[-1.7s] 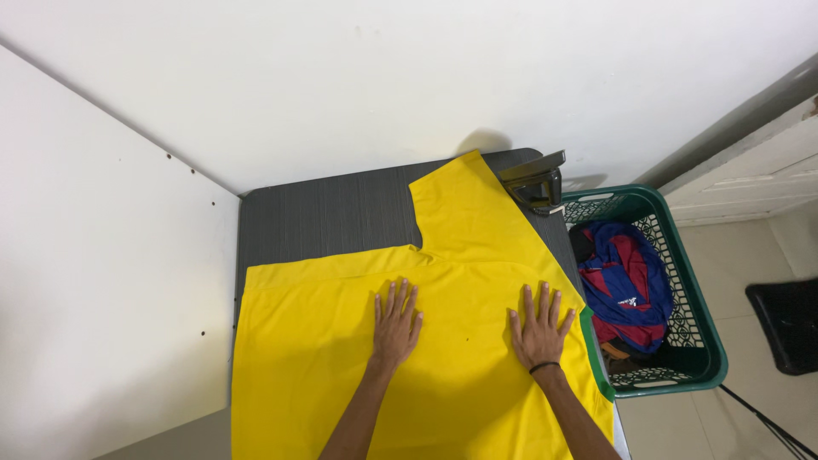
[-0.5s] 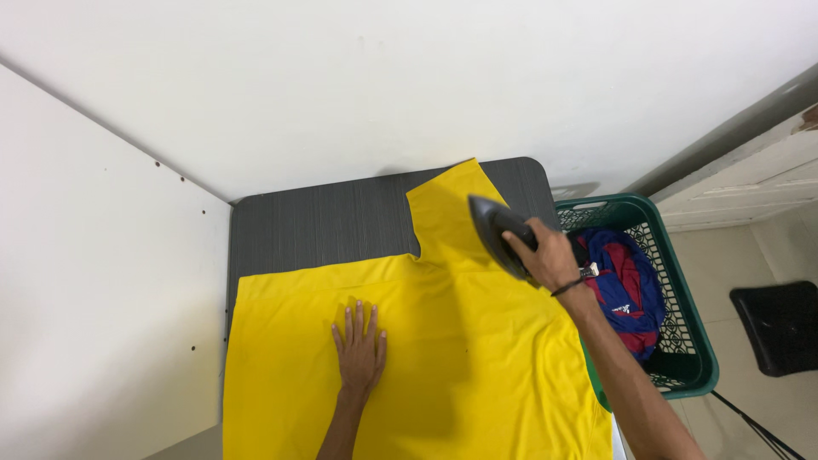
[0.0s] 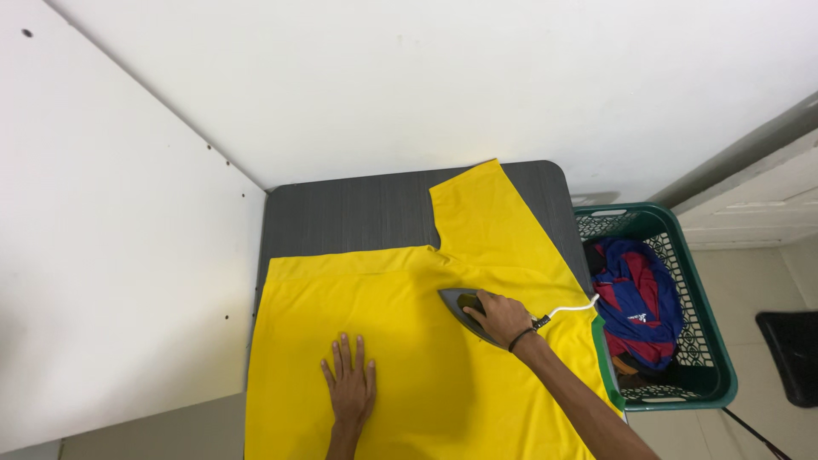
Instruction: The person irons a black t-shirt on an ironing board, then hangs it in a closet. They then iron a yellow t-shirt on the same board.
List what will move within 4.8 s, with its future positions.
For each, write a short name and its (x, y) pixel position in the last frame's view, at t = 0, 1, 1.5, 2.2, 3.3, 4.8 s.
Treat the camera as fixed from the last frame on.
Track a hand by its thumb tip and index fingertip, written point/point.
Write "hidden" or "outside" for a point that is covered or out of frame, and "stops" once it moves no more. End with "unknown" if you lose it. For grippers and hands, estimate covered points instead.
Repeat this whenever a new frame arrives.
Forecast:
dark grey clothes iron: (473, 314) (472, 310) (393, 325) (402, 334) (541, 361) (459, 335)
left hand: (370, 363)/(357, 338) (313, 414)/(289, 394) (300, 410)/(276, 390) (334, 390)/(326, 361) (313, 382)/(303, 353) (287, 448)/(265, 423)
right hand: (467, 310)/(485, 303) (462, 292)/(484, 290) (382, 312)/(404, 304) (393, 318)/(413, 312) (540, 340)/(560, 342) (451, 326)/(467, 314)

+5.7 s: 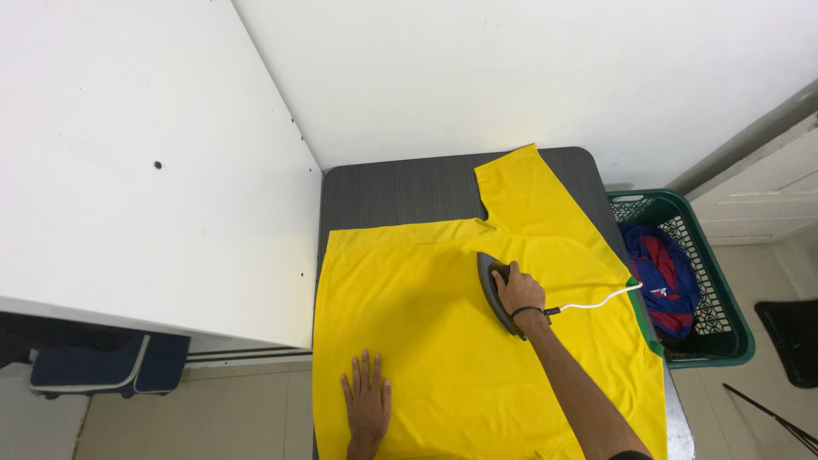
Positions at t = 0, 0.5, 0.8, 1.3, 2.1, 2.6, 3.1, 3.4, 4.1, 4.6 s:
dark grey clothes iron: (500, 293) (505, 285) (513, 284) (497, 281) (485, 249) (500, 239) (455, 237) (434, 239) (496, 240) (443, 234)
left hand: (387, 382)/(374, 356) (376, 380)/(364, 354) (379, 361)/(366, 335) (387, 318)/(379, 294) (425, 258)/(422, 237) (371, 250)/(360, 230) (379, 246)/(370, 226) (399, 248)/(393, 227) (373, 244)/(360, 225) (393, 249)/(386, 228)
right hand: (493, 275)/(511, 276) (501, 266)/(522, 271) (512, 259)/(531, 269) (491, 263)/(509, 266) (481, 234)/(500, 236) (498, 222)/(518, 228) (449, 225)/(467, 226) (428, 231)/(445, 228) (493, 223)/(514, 230) (437, 224)/(454, 223)

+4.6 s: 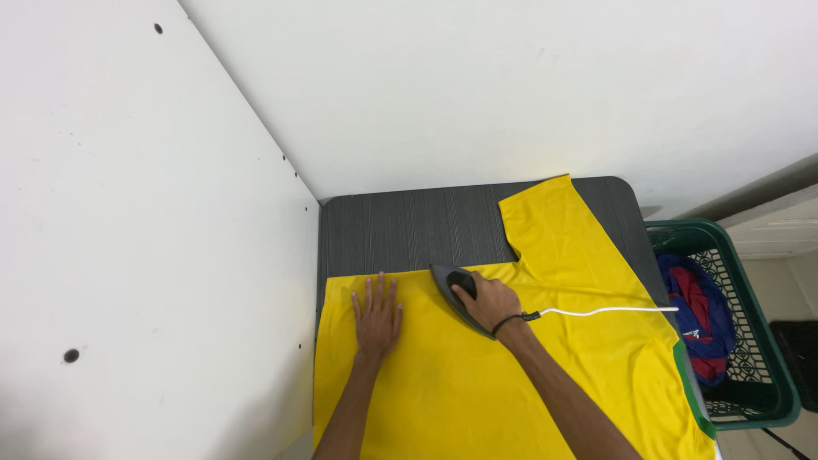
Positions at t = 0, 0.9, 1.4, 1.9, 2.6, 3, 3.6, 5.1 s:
dark grey clothes iron: (461, 298) (512, 303) (520, 319) (566, 367) (611, 369) (633, 365) (637, 332) (575, 261)
left hand: (400, 306)/(391, 280) (364, 299)/(351, 275) (379, 346)/(368, 318) (374, 384)/(360, 355) (371, 416)/(360, 384) (412, 401)/(397, 370) (508, 398)/(494, 369) (548, 295)/(528, 267)
right hand: (455, 288)/(474, 283) (506, 282)/(531, 285) (514, 303)/(537, 306) (566, 348)/(587, 356) (610, 348)/(634, 352) (631, 351)/(650, 346) (634, 314)/(650, 313) (571, 257)/(581, 244)

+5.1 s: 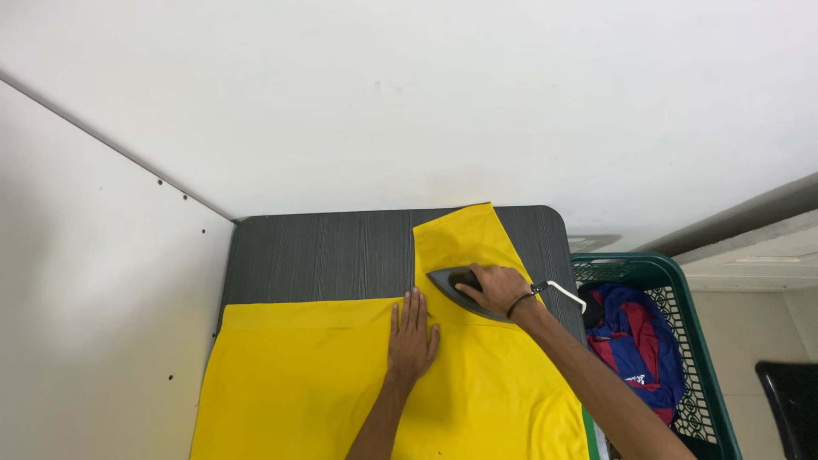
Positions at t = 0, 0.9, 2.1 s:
dark grey clothes iron: (465, 291) (491, 255) (485, 254)
right hand: (459, 287)/(477, 272) (484, 232)/(508, 237) (476, 236)/(500, 233)

